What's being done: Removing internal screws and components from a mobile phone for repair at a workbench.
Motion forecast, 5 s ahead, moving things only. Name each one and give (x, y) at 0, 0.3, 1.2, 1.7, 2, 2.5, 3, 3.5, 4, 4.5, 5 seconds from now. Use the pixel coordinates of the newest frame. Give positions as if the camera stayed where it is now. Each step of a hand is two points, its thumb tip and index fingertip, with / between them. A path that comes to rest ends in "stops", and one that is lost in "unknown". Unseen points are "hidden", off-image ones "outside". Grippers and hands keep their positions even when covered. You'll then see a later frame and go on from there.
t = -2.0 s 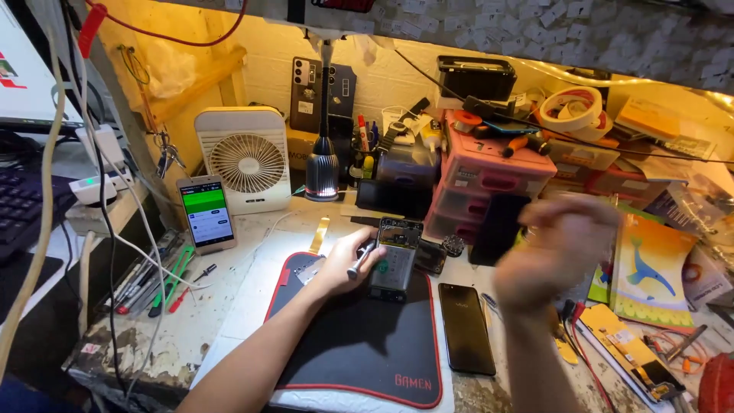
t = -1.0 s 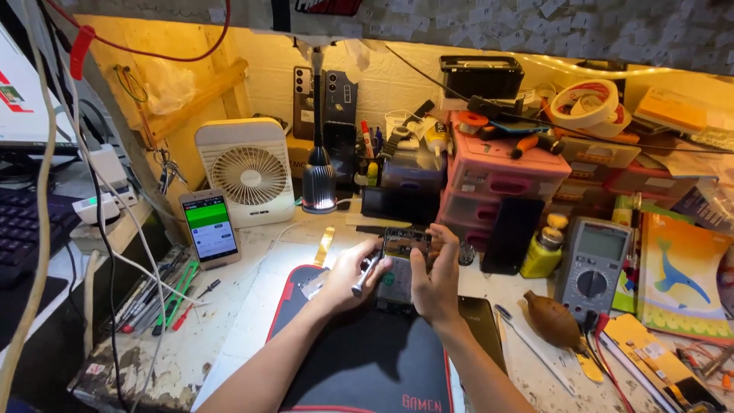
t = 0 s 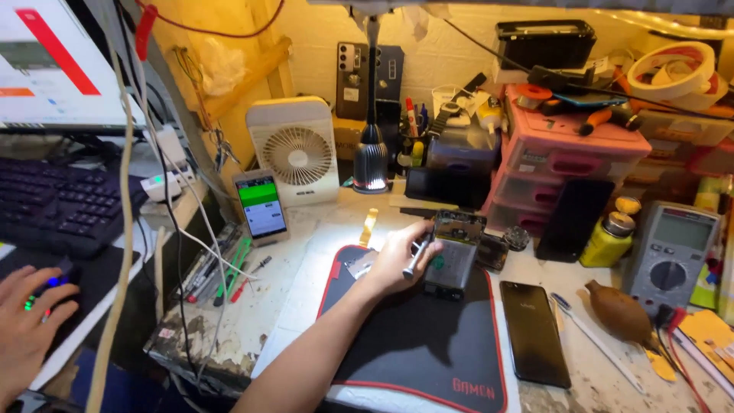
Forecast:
silver precision screwdriver: (416, 257) (413, 254) (409, 257) (412, 253) (409, 255) (408, 253) (408, 253) (404, 248) (398, 246) (380, 233) (378, 236)
left hand: (440, 242)/(435, 229) (438, 241)/(433, 228) (434, 242)/(431, 229) (437, 239)/(434, 228) (437, 238)/(433, 230) (435, 239)/(432, 232) (433, 238)/(430, 232) (430, 232)/(427, 238) (427, 232)/(424, 240) (401, 218)/(407, 206) (413, 227)/(419, 232)
right hand: (465, 406)/(484, 392) (486, 349)/(496, 343) unknown

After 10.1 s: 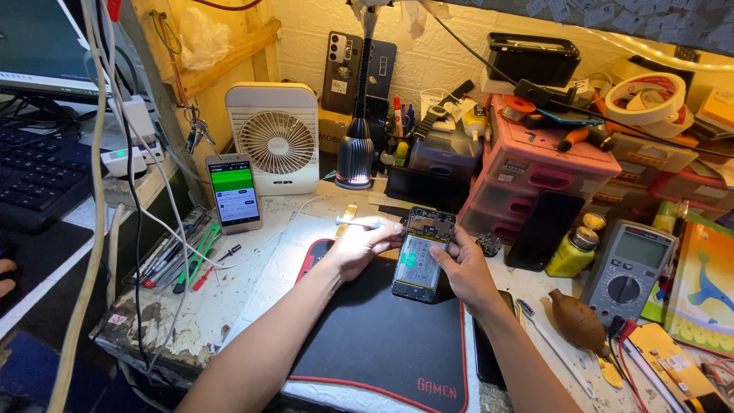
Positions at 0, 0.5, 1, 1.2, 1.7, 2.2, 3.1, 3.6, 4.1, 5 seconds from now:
opened phone with exposed battery: (423, 254) (422, 254) (428, 252) (438, 246) (454, 237) (456, 238) (458, 240) (434, 264) (443, 285) (434, 302)
silver precision screwdriver: (360, 223) (360, 224) (367, 226) (370, 230) (376, 234) (377, 234) (377, 236) (380, 246) (391, 242) (399, 244)
left hand: (404, 226)/(403, 227) (404, 225)/(402, 227) (407, 237)/(405, 235) (411, 242)/(408, 242) (416, 251)/(412, 251) (414, 250)/(411, 250) (414, 258)/(411, 257) (394, 273)/(391, 272) (401, 271)/(394, 272) (405, 273)/(399, 273)
right hand: (432, 249)/(434, 223) (432, 248)/(437, 222) (440, 245)/(449, 223) (451, 238)/(458, 218) (469, 231)/(479, 216) (471, 231)/(479, 217) (471, 232)/(484, 219) (447, 259)/(455, 227) (471, 243)/(472, 272) (433, 251)/(436, 235)

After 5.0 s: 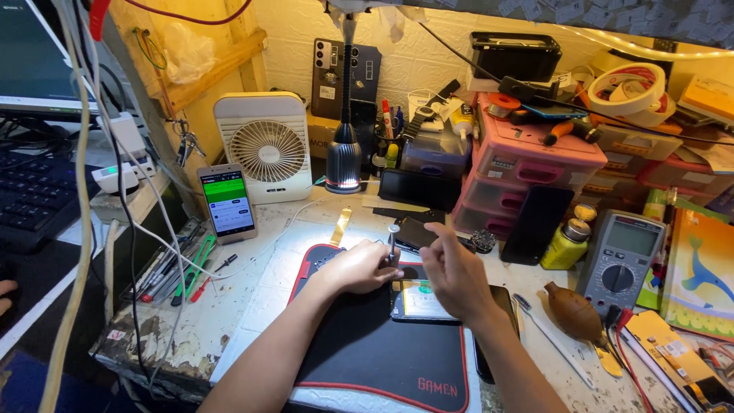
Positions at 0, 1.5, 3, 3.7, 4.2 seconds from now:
left hand: (399, 273)/(394, 274) (386, 279)/(391, 278) (145, 287)/(70, 298) (382, 268)/(388, 273) (393, 280)/(385, 273)
right hand: (425, 250)/(428, 234) (389, 258)/(396, 238) (390, 254)/(402, 237) (396, 269)/(400, 244) (392, 264)/(403, 247)

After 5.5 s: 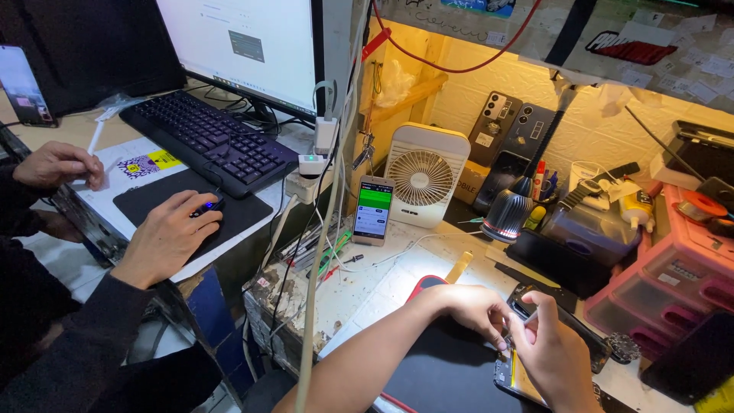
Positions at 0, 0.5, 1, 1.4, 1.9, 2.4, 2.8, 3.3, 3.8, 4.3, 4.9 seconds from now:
silver precision screwdriver: (526, 321) (534, 321) (539, 319) (551, 321) (548, 316) (545, 319) (543, 318) (542, 317) (532, 321) (527, 325) (528, 329)
left hand: (502, 352)/(498, 339) (507, 343)/(501, 333) (502, 347)/(500, 336) (499, 326)/(499, 327) (489, 302)/(474, 307) (467, 296)/(473, 306) (472, 296)/(459, 301) (481, 312)/(466, 315) (489, 298)/(474, 304) stops
right hand: (510, 327)/(529, 303) (512, 326)/(534, 301) (522, 325)/(543, 301) (533, 322)/(558, 303) (528, 320)/(553, 302) (527, 323)/(552, 303) (527, 319)/(549, 303) (526, 323)/(544, 298) (519, 334)/(527, 302) (514, 337)/(521, 312) (509, 338)/(519, 318)

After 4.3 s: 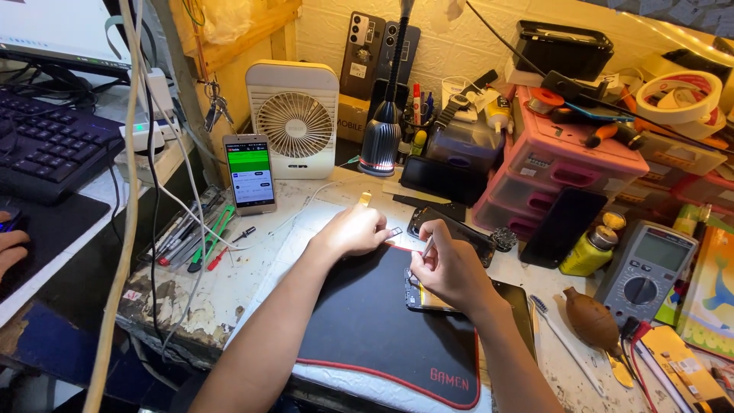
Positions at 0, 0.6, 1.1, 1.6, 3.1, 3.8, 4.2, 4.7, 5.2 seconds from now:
left hand: (387, 234)/(380, 241) (389, 234)/(379, 237) (393, 236)/(384, 241) (393, 237)/(383, 242) (406, 276)/(417, 275) (419, 279)/(416, 278) (421, 280)/(420, 275) (417, 282)/(414, 273) (413, 275)/(408, 273)
right hand: (418, 261)/(419, 237) (414, 264)/(419, 243) (415, 264)/(431, 247) (410, 268)/(420, 247) (423, 261)/(426, 245) (423, 262)/(426, 246) (424, 259)/(428, 245) (420, 263)/(429, 242) (426, 257)/(438, 235)

